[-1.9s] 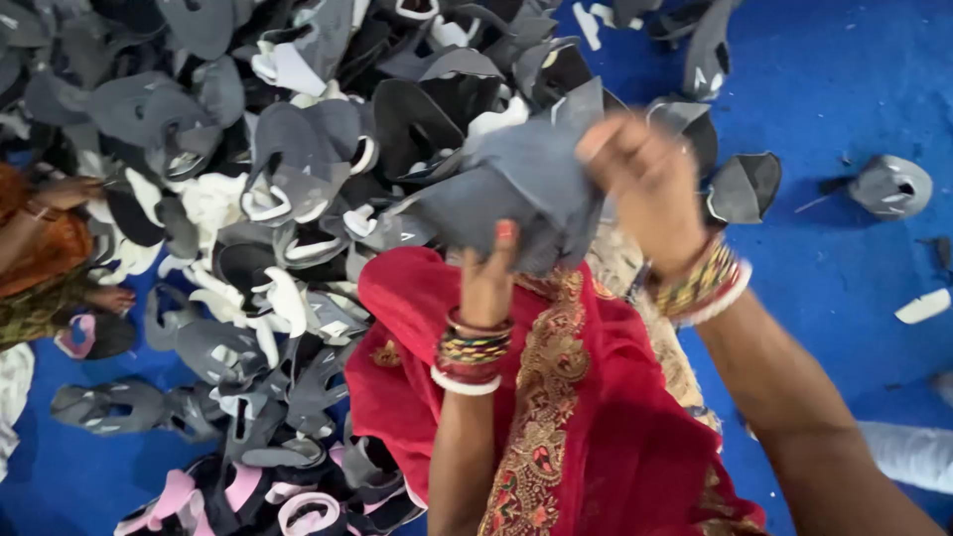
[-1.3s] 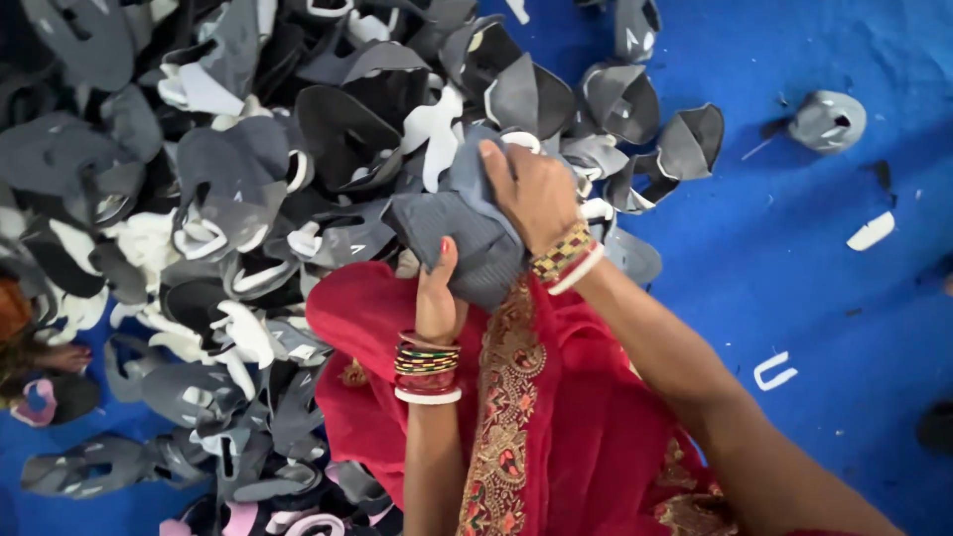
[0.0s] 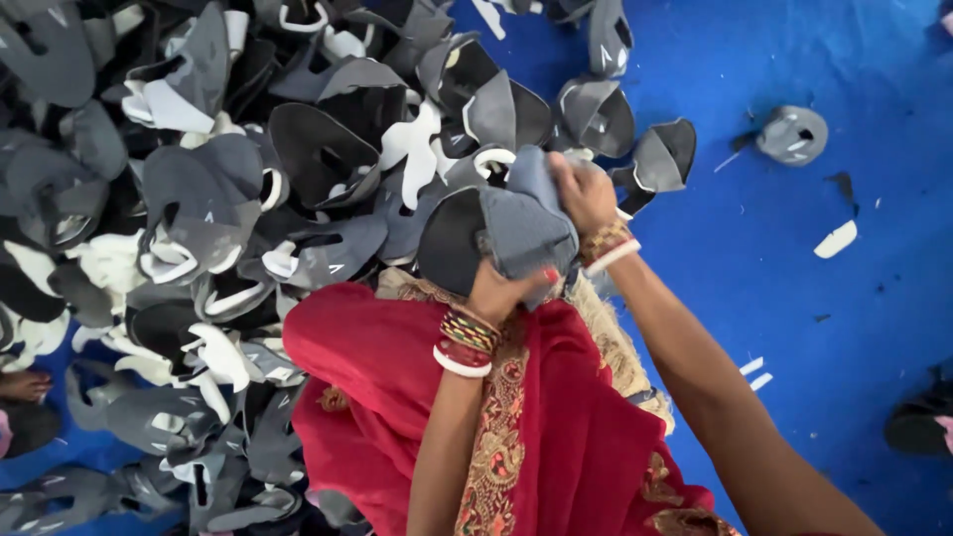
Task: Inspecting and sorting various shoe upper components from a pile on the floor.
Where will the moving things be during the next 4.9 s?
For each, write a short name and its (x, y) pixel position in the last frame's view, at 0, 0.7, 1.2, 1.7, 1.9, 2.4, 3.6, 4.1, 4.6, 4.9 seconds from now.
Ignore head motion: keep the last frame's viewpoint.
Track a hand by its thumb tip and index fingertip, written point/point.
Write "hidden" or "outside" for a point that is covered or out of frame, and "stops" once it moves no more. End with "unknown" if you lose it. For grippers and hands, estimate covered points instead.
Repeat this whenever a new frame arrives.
grey fabric shoe upper: (506, 228) (556, 282) (555, 249) (549, 243) (535, 190) (505, 246) (531, 277) hidden hidden hidden
left hand: (549, 276)/(545, 252) (547, 286)/(550, 264) (543, 251)/(533, 239) (539, 243)/(521, 226) (524, 287)/(519, 236) (532, 288)/(540, 252) (520, 306)/(521, 276) (363, 320)/(388, 283) (382, 312)/(396, 292) (389, 320)/(401, 300)
right hand: (556, 158)/(564, 188) (554, 303)/(551, 242) (573, 216)/(572, 205) (565, 199)/(570, 208) (603, 206)/(588, 197) (537, 329)/(555, 261) (586, 285)/(612, 225) (476, 98)/(470, 93) (331, 137)/(345, 141) (369, 231)/(383, 237)

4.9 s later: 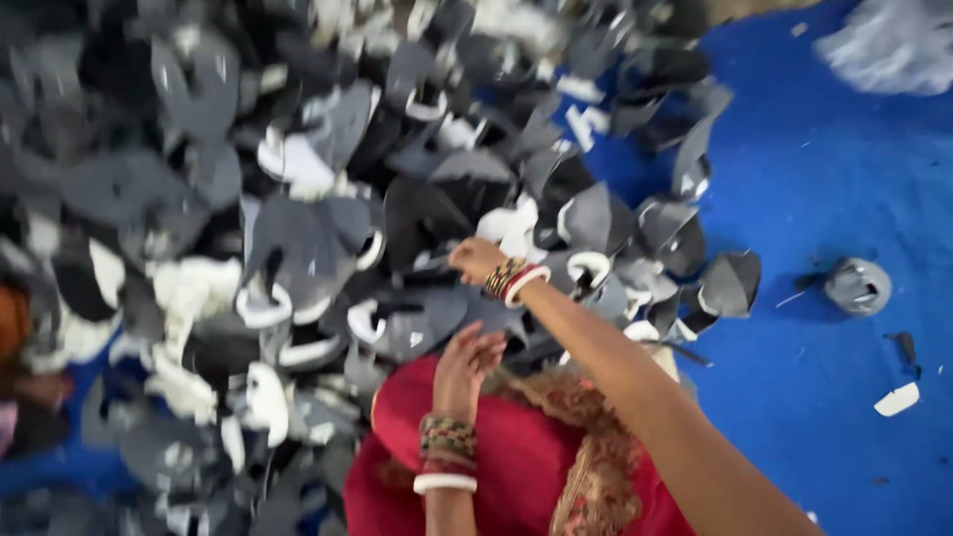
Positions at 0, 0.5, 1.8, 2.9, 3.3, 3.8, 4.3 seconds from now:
grey fabric shoe upper: (410, 322) (396, 306) (541, 403) (484, 421) (440, 390) (467, 466) (473, 397)
left hand: (466, 342)/(477, 326) (474, 325)/(490, 314) (441, 324)/(479, 284) (404, 351)/(433, 296) (358, 356)/(387, 300) (397, 358)/(422, 301) (399, 385)/(430, 298)
right hand: (450, 262)/(459, 270) (421, 300)/(432, 291) (598, 414)/(588, 310) (607, 338)/(608, 335) (736, 310)/(741, 281) (544, 352)/(562, 330) (576, 406)/(588, 362)

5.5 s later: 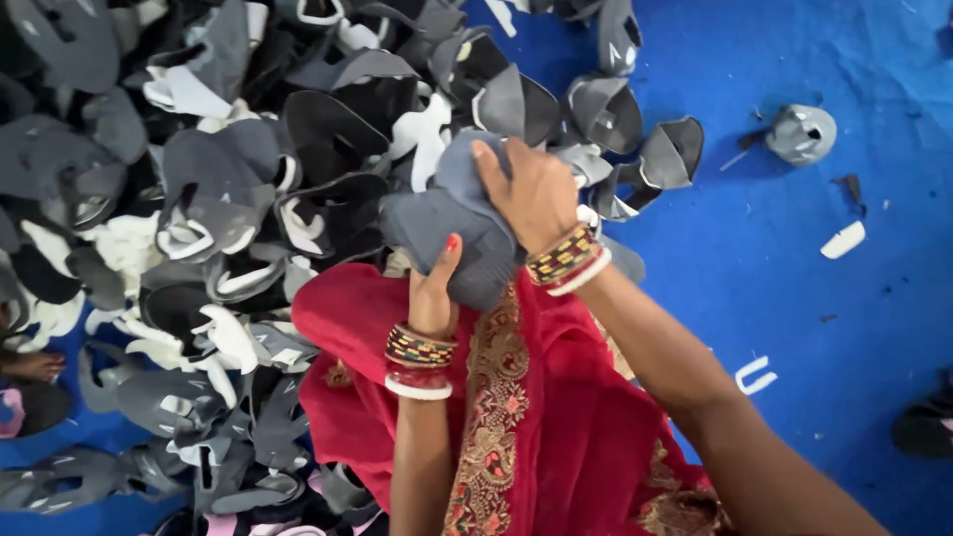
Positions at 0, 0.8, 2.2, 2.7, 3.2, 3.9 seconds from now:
grey fabric shoe upper: (459, 223) (513, 210) (519, 191) (532, 230) (525, 203) (486, 222)
left hand: (452, 243)/(456, 225) (514, 198)/(521, 192) (515, 255)/(516, 229) (531, 245)/(511, 230) (531, 244)/(514, 214) (530, 322)/(516, 279)
right hand: (472, 152)/(504, 169) (532, 139)/(550, 163) (634, 230)/(554, 177) (553, 211)/(563, 196) (569, 195)/(565, 187) (528, 284)/(523, 234)

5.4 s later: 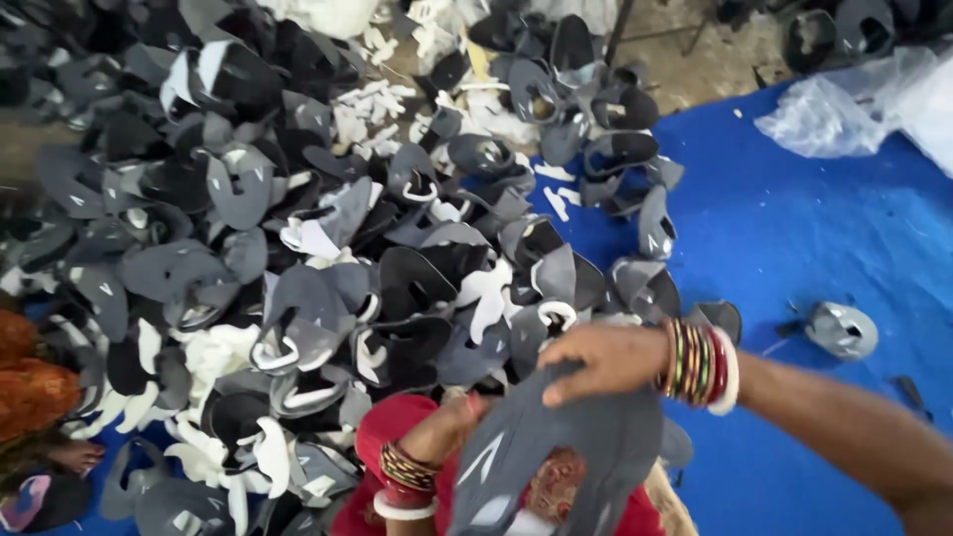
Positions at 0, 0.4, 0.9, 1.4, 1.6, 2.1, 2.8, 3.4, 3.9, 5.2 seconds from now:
grey fabric shoe upper: (402, 354) (402, 354) (402, 354) (361, 303) (348, 273) (389, 373) (400, 359) (434, 365) (548, 355) (541, 341)
left hand: (487, 424)/(515, 395) (407, 396)/(429, 379) (392, 373)/(407, 352) (385, 356)/(401, 337) (371, 358)/(400, 339) (352, 388)/(375, 360) (452, 412)/(458, 364) (436, 391)/(437, 368) (547, 341)/(556, 344) (571, 400)/(559, 363)
right hand: (550, 403)/(541, 390) (531, 48)/(514, 38) (405, 297)/(407, 293) (393, 286)/(379, 274) (406, 281)/(385, 258) (513, 370)/(513, 360) (445, 375)/(433, 371) (442, 279)/(456, 292) (594, 293)/(607, 313) (605, 328)/(603, 338)

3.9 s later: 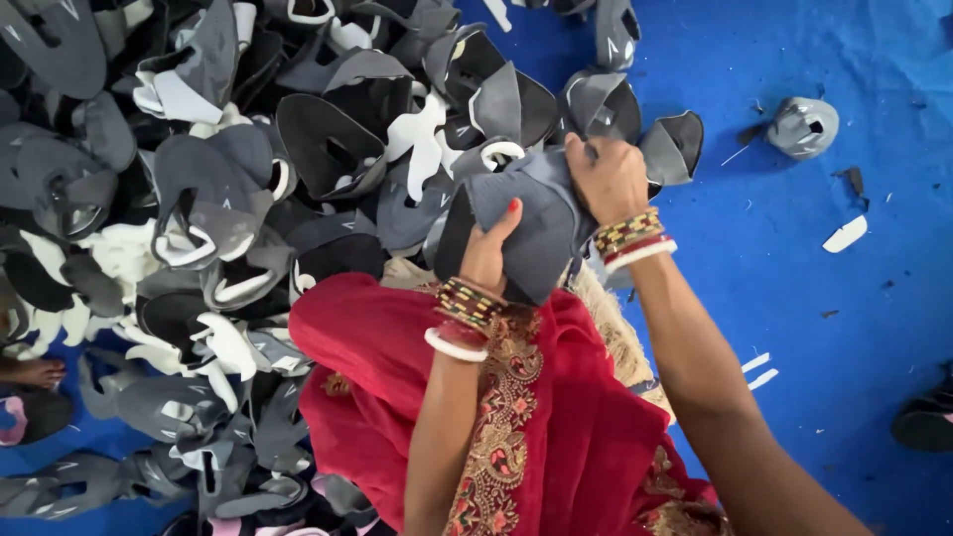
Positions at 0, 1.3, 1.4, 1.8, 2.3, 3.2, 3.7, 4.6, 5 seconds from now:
grey fabric shoe upper: (514, 223) (510, 201) (532, 183) (518, 219) (537, 218) (474, 208) (492, 222) (519, 194) (510, 355)
left hand: (511, 204)/(523, 203) (542, 265)/(527, 227) (546, 260)/(531, 221) (523, 252)/(509, 208) (534, 229)/(517, 208) (496, 304)/(501, 275) (533, 251)/(531, 245) (535, 229)/(529, 214) (390, 351)/(429, 320)
right hand: (568, 135)/(584, 159) (581, 177)/(577, 187) (588, 166)/(593, 166) (519, 258)/(521, 204) (561, 184)/(557, 181) (542, 198)/(514, 194) (554, 220)/(547, 209) (567, 180)/(560, 155) (473, 278)/(456, 248)

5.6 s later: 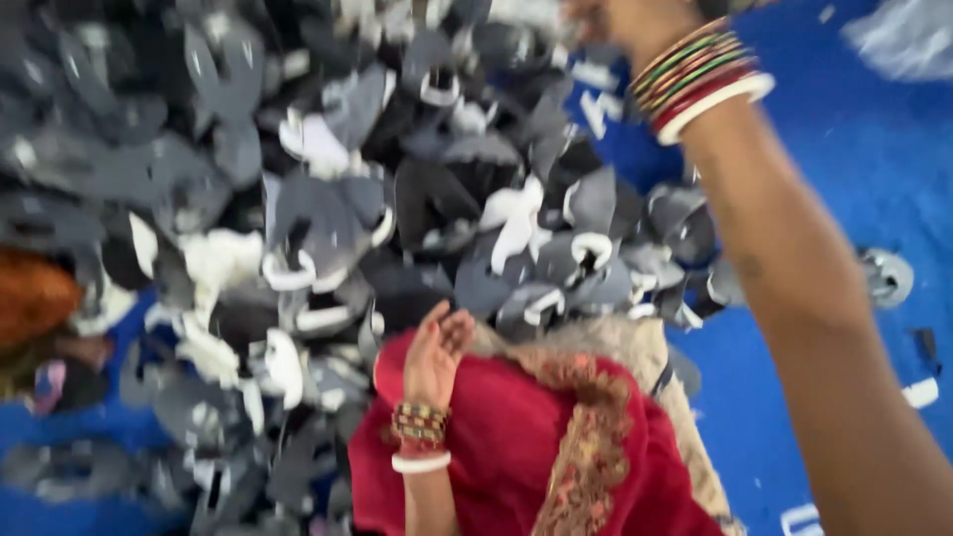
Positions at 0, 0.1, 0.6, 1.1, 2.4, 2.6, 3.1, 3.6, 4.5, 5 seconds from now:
grey fabric shoe upper: (532, 308) (532, 308) (532, 308) (520, 286) (482, 366) (477, 403) (482, 416) (489, 391) (558, 322) (584, 301)
left hand: (432, 330)/(446, 309) (429, 323)/(443, 302) (435, 304)/(449, 282) (425, 295)/(438, 274) (442, 370)/(462, 331) (426, 360)/(451, 327) (450, 362)/(459, 337) (477, 362)/(489, 335) (546, 313)/(561, 294) (547, 307)/(549, 294)

